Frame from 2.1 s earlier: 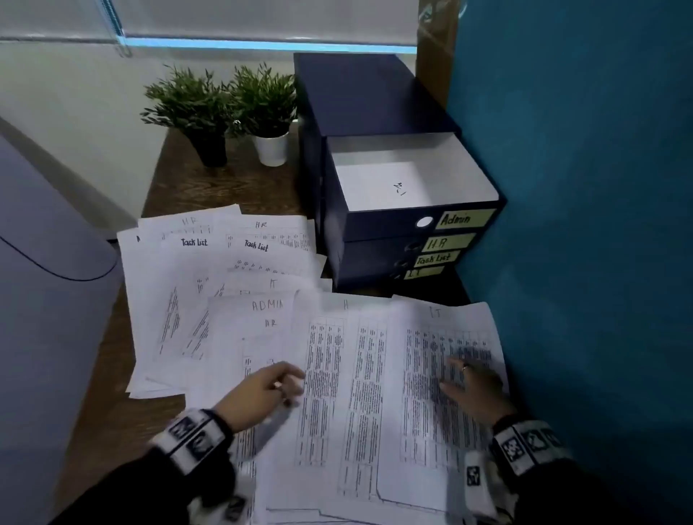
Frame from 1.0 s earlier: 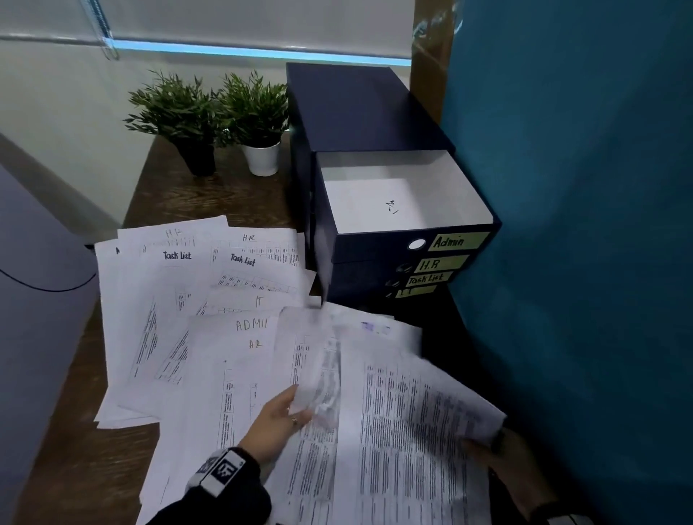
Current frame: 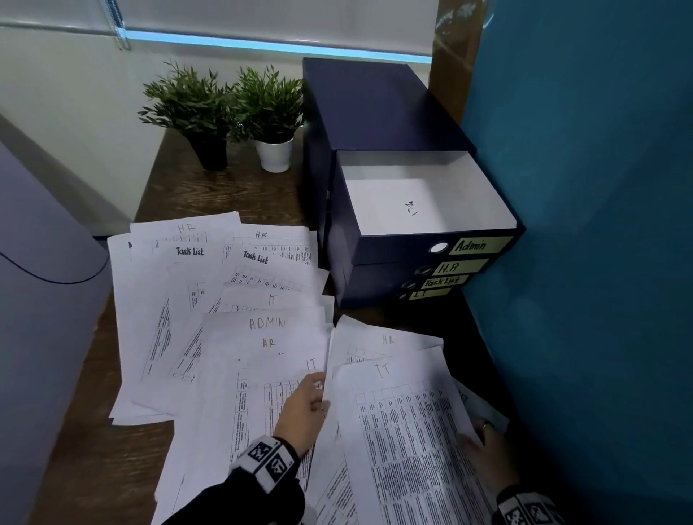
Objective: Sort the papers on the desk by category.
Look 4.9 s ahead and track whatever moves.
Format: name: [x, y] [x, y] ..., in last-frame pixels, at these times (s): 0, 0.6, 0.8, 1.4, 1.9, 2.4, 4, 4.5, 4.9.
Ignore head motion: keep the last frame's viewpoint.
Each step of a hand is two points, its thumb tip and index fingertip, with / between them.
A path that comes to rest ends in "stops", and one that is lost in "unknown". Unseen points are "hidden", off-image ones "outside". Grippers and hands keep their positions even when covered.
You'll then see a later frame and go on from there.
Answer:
stack of IT papers: [409, 444] [412, 442] [415, 442] [409, 434] [404, 433] [408, 421] [328, 402] [301, 368] [240, 285]
printed sheet marked IT: [269, 300] [269, 300] [269, 300] [269, 300] [269, 300] hidden [249, 293] [181, 252] [70, 248]
printed sheet marked IT: hidden hidden hidden hidden [303, 423] [243, 404] hidden hidden hidden
printed sheet marked ADMIN: [325, 401] [306, 372] [297, 377] [329, 391] hidden hidden hidden hidden hidden
left hand: [325, 404]/[332, 381] [289, 370]/[297, 365] [269, 364]/[257, 334] [304, 380]/[296, 359] [293, 412]/[313, 404] [171, 351]/[184, 337] [199, 267]/[204, 264] [98, 217]/[113, 182] [46, 122]/[94, 156]
right hand: [456, 437]/[466, 427] [462, 436]/[471, 424] [463, 437]/[472, 425] [458, 430]/[458, 416] [451, 425]/[454, 409] [459, 402]/[453, 387] [368, 392]/[369, 393] [348, 347]/[356, 353] [309, 242]/[317, 243]

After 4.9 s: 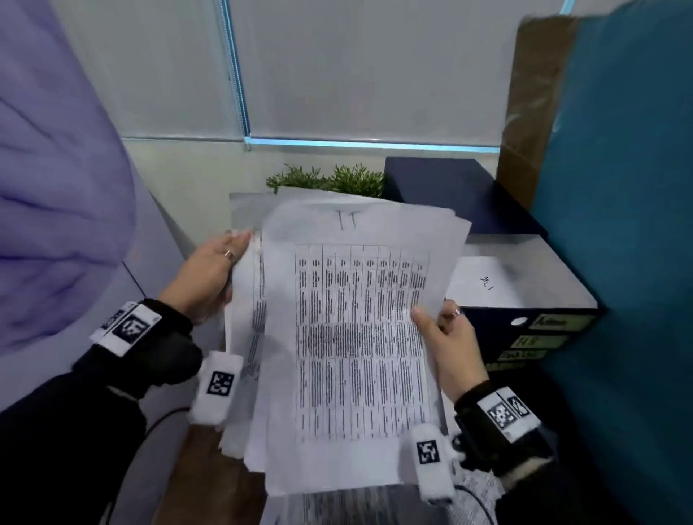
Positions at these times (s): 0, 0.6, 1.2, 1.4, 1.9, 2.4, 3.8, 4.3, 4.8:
stack of IT papers: [355, 341] [370, 438] [363, 456] [360, 450] [360, 447] [361, 445] [360, 434] [361, 432] [368, 439]
bunch of mixed printed sheets: [257, 330] [257, 330] [257, 330] [257, 330] [269, 337] [263, 324] [281, 325] [270, 334] [294, 329]
Task List sheet with black heading: [343, 331] [343, 331] [343, 331] [346, 341] [342, 346] [344, 342] [340, 340] [340, 340] [347, 337]
left hand: [256, 223]/[266, 241] [318, 393]/[325, 380] [285, 357]/[292, 341] [307, 360]/[313, 354] [266, 349]/[256, 329] [294, 345]/[297, 341] [273, 343]/[269, 332] [273, 349]/[245, 324] [286, 353]/[290, 348]
right hand: [411, 310]/[413, 311] [399, 412]/[397, 400] [392, 441]/[395, 427] [383, 434]/[391, 421] [389, 429]/[391, 415] [383, 429]/[389, 414] [379, 428]/[384, 412] [380, 423]/[387, 409] [392, 431]/[391, 416]

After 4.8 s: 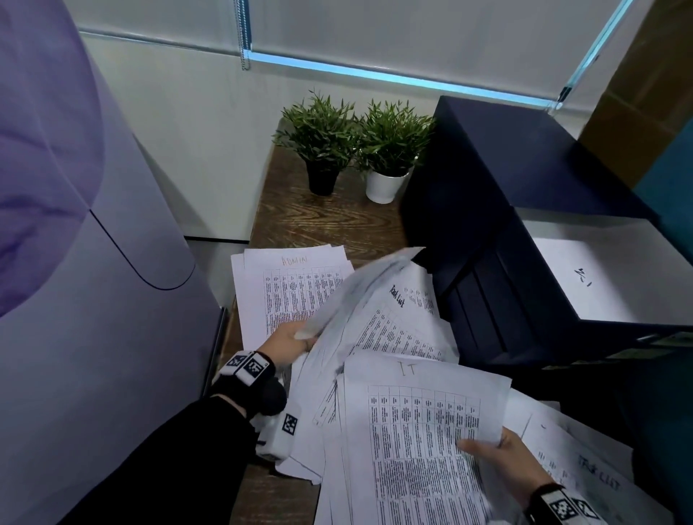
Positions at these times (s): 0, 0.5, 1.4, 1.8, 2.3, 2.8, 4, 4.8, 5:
stack of IT papers: [422, 452] [418, 463] [411, 366] [409, 345] [407, 335] [405, 354] [341, 251] stops
bunch of mixed printed sheets: [336, 319] [299, 330] [298, 344] [295, 332] [301, 334] [299, 341] [298, 388] [311, 403] [311, 403]
Task List sheet with black heading: [395, 328] [398, 379] stops
left hand: [318, 343]/[324, 338] [341, 355]/[309, 316] [378, 390]/[369, 375] [277, 359]/[240, 342] [292, 399]/[294, 358] [296, 367]/[283, 352] [302, 413]/[299, 388] [340, 404]/[333, 370] [378, 451]/[367, 418]
right hand: [455, 447]/[448, 425] [464, 430]/[455, 418] [470, 417]/[478, 443] [460, 386]/[463, 396] [449, 378]/[438, 384] [454, 394]/[445, 399] [307, 277]/[300, 279] [463, 472]/[452, 445] [459, 488]/[450, 435]

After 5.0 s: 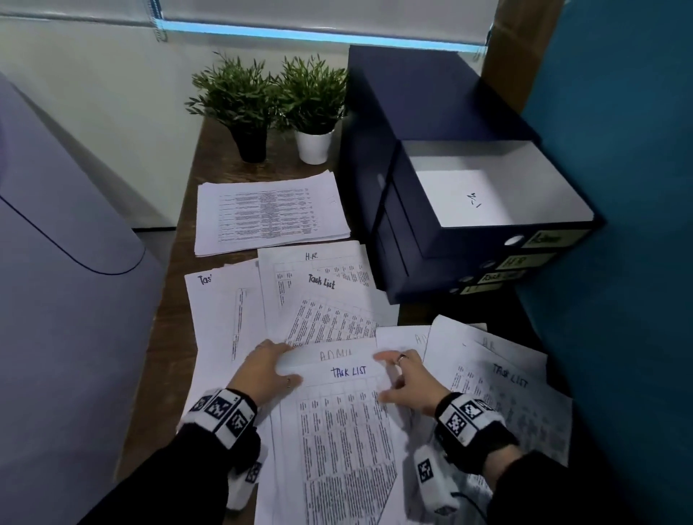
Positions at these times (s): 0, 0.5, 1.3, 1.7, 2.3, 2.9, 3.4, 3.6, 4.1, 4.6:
stack of Task List papers: [341, 446] [341, 463] [366, 466] [367, 456] [365, 448] [300, 344] [263, 316] [297, 327] [304, 337] [275, 371]
Task List sheet with black heading: [201, 285] [201, 285] [201, 285] [201, 285] [201, 285] [201, 285] [201, 285] [201, 285] [218, 296] [189, 267]
left hand: [300, 375]/[294, 352] [295, 356]/[312, 365] [303, 363]/[307, 345] [293, 333]/[297, 340] [284, 314]/[285, 315] [271, 316]/[266, 292] [198, 283]/[184, 269] [192, 321]/[172, 312] [213, 303]/[201, 301] [139, 225]/[155, 220]
right hand: [377, 396]/[371, 356] [365, 388]/[374, 383] [387, 388]/[392, 389] [383, 393]/[390, 385] [380, 391]/[387, 381] [331, 237]/[343, 240] [308, 290]/[311, 290] [335, 318]/[337, 316] [338, 336]/[336, 327] [324, 318]/[320, 322]

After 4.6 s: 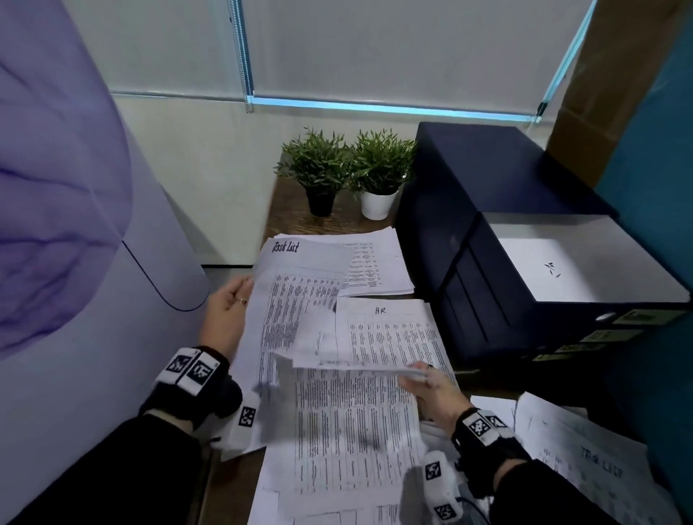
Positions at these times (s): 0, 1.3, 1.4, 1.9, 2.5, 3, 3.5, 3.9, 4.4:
stack of Task List papers: [349, 428] [406, 471] [412, 474] [406, 479] [401, 483] [417, 475] [411, 472] stops
Task List sheet with blue heading: [596, 482] [596, 482] outside outside [434, 497] hidden hidden hidden hidden
stack of HR papers: [669, 462] [669, 462] [669, 462] [669, 462] [669, 462] [669, 462] outside outside outside
left hand: [252, 280]/[262, 276] [368, 438]/[358, 410] [368, 440]/[361, 419] [368, 441]/[358, 416] [364, 397]/[360, 407] [370, 433]/[366, 422] [363, 432]/[357, 417] [362, 432]/[353, 414] [363, 431]/[351, 414]
right hand: [400, 377]/[397, 382] [512, 427]/[512, 418] [562, 449]/[569, 443] [618, 481]/[623, 488] [413, 368]/[417, 377] [541, 432]/[532, 398] [563, 447]/[563, 439] [580, 466]/[591, 477] [557, 461]/[541, 422]

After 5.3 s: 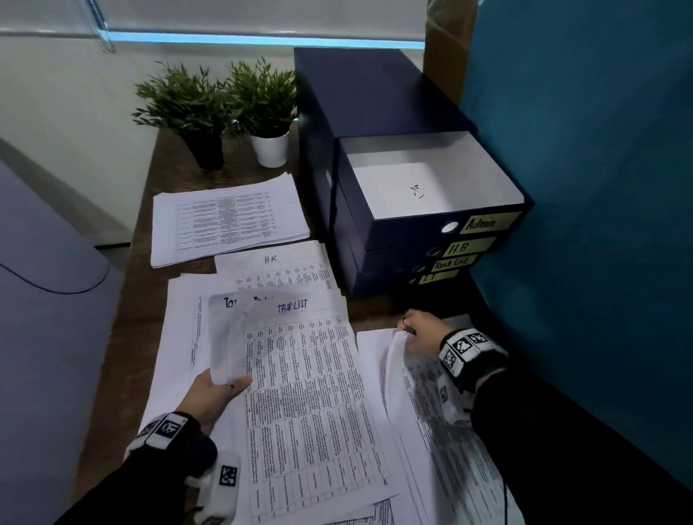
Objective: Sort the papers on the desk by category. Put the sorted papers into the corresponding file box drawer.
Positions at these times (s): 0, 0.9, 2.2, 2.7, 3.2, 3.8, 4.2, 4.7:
stack of Task List papers: [309, 406] [259, 253] [374, 85] [377, 81] [381, 86] stops
stack of HR papers: [444, 433] hidden [451, 359] [451, 359] [451, 359] [451, 359] [445, 425] [449, 419]
left hand: [251, 379]/[247, 364] [187, 262]/[156, 224] [305, 105]/[309, 89] [354, 107]/[322, 87] [288, 258]/[287, 238] [399, 407]/[392, 384] [389, 412]/[393, 392] [366, 390]/[364, 380]
right hand: [408, 344]/[400, 344] [288, 286]/[296, 251] [445, 116]/[439, 91] [429, 95]/[431, 87] [494, 247]/[490, 244] [448, 391]/[457, 372] [459, 376]/[482, 354] [500, 374]/[500, 369]

